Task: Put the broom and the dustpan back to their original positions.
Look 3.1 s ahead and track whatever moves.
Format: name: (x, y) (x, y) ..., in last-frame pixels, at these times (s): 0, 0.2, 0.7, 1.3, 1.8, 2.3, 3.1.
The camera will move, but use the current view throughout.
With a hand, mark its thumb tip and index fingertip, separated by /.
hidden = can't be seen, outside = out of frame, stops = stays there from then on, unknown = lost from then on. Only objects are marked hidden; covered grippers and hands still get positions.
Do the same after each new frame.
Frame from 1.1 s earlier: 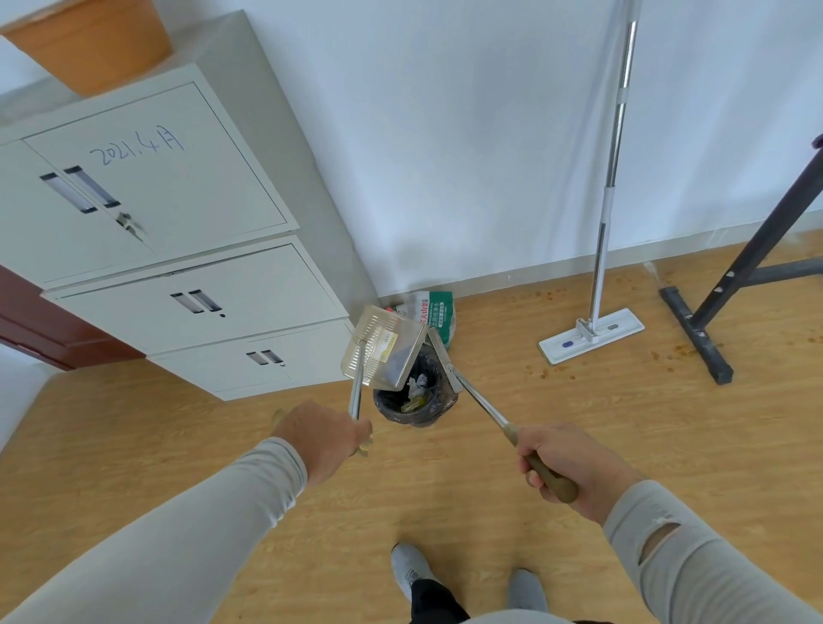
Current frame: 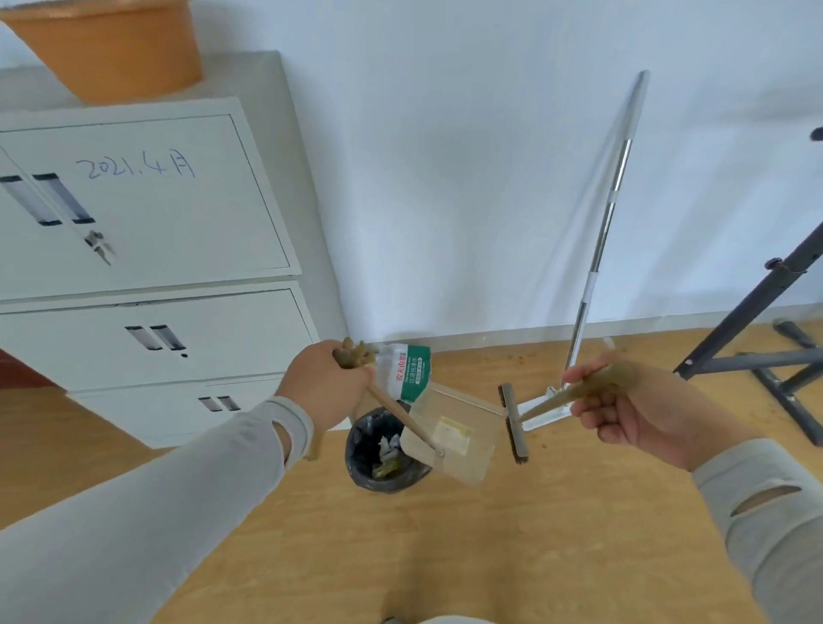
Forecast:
translucent long-handled dustpan: (450, 435) (457, 414) (516, 353) (511, 346) (497, 352) (494, 354) (486, 356)
broom with olive grip: (556, 401) (549, 372) (575, 298) (546, 283) (529, 289) (525, 277) (517, 283)
left hand: (369, 364)/(359, 373) (394, 354)/(388, 363) (492, 335)/(485, 337) (518, 344)/(505, 351) (526, 342)/(508, 347) (524, 347)/(505, 347) (528, 350)/(508, 338)
right hand: (585, 374)/(564, 386) (605, 327)/(568, 342) (601, 287)/(589, 275) (550, 267)/(561, 282) (536, 278)/(552, 285) (529, 262)/(542, 273) (526, 268)/(535, 277)

